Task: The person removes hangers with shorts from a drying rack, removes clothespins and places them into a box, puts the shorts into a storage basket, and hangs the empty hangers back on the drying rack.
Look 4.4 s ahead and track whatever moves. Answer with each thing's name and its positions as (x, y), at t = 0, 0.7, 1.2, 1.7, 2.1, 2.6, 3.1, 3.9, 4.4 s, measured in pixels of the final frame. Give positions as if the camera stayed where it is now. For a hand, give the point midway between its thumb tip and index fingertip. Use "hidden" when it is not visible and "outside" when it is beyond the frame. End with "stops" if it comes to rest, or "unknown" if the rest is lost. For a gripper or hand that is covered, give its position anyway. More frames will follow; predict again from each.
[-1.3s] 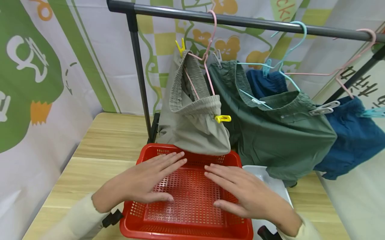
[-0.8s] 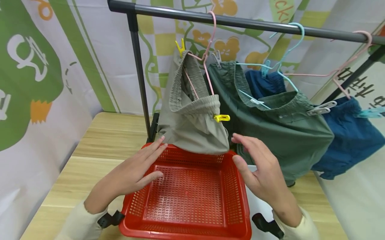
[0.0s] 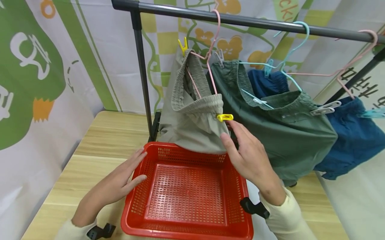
grey-khaki shorts: (194, 113) (194, 113) (194, 113) (197, 110) (202, 108) (212, 121) (217, 145) (198, 171) (196, 169)
pink hanger: (206, 66) (206, 65) (206, 64) (211, 56) (221, 55) (237, 62) (239, 95) (201, 146) (198, 148)
yellow clothespin: (225, 117) (225, 117) (233, 113) (240, 110) (255, 113) (281, 123) (289, 147) (263, 169) (253, 168)
yellow clothespin: (183, 45) (183, 45) (175, 47) (174, 37) (178, 32) (175, 45) (172, 82) (139, 157) (141, 161)
left hand: (149, 163) (148, 165) (147, 166) (148, 165) (147, 166) (147, 165) (147, 165) (135, 161) (129, 165)
right hand: (227, 127) (225, 124) (230, 123) (238, 120) (251, 122) (276, 139) (286, 158) (270, 181) (262, 180)

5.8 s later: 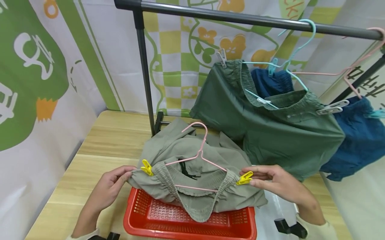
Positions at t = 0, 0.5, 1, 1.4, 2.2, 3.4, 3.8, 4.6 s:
yellow clothespin: (245, 179) (244, 179) (245, 177) (248, 170) (264, 165) hidden hidden hidden
right hand: (248, 175) (247, 174) (249, 171) (253, 165) (269, 164) (254, 168) (210, 168) (152, 166)

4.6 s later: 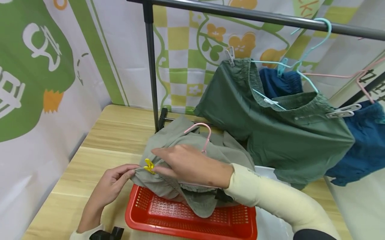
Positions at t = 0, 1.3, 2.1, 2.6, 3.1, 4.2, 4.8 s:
yellow clothespin: (149, 167) (148, 164) (149, 166) (158, 164) (200, 169) (271, 184) (273, 194)
right hand: (156, 162) (151, 169) (147, 161) (158, 168) (202, 167) (271, 179) (268, 173)

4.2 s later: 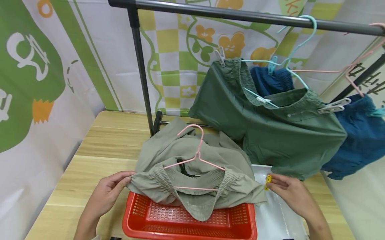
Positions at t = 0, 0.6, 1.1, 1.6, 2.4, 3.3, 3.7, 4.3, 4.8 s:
grey-khaki shorts: (196, 171) (197, 171) (196, 172) (196, 173) (199, 175) (202, 173) stops
pink hanger: (197, 161) (197, 161) (197, 161) (202, 167) (204, 176) (213, 173) (230, 168) (236, 162) (218, 166)
yellow clothespin: (268, 182) (270, 193) hidden hidden hidden hidden hidden hidden hidden
left hand: (137, 175) (137, 175) (138, 176) (146, 179) (160, 180) (159, 182) (150, 179) stops
right hand: (268, 178) (264, 172) (248, 180) (248, 186) (248, 186) (258, 182) (272, 179) (271, 177) (260, 178)

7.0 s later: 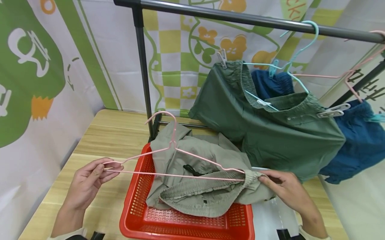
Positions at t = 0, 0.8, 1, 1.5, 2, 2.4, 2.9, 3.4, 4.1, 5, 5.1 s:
pink hanger: (173, 151) (181, 145) (186, 144) (198, 156) (199, 154) (214, 142) (238, 112) (252, 72) (236, 70) (225, 70) (225, 70)
left hand: (113, 162) (122, 156) (126, 156) (136, 157) (137, 156) (140, 158) (151, 166) (149, 165) (148, 164) (149, 160) (151, 158)
right hand: (260, 174) (263, 170) (258, 171) (251, 179) (251, 181) (267, 171) (289, 153) (300, 121) (284, 114) (267, 142) (262, 148)

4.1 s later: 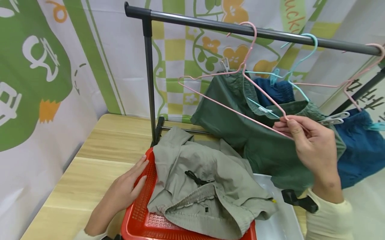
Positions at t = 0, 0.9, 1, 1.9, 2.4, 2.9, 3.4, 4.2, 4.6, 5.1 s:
grey-khaki shorts: (206, 187) (206, 187) (206, 187) (207, 186) (206, 186) (206, 185) (206, 181) (203, 188) (200, 202) (200, 197)
pink hanger: (241, 77) (231, 77) stops
left hand: (151, 168) (152, 164) (153, 162) (189, 151) (186, 154) (187, 150) (185, 145) (176, 190) (172, 202) (170, 175)
right hand: (286, 120) (269, 148) (264, 153) (237, 163) (235, 161) (237, 156) (233, 150) (223, 198) (229, 212) (230, 181)

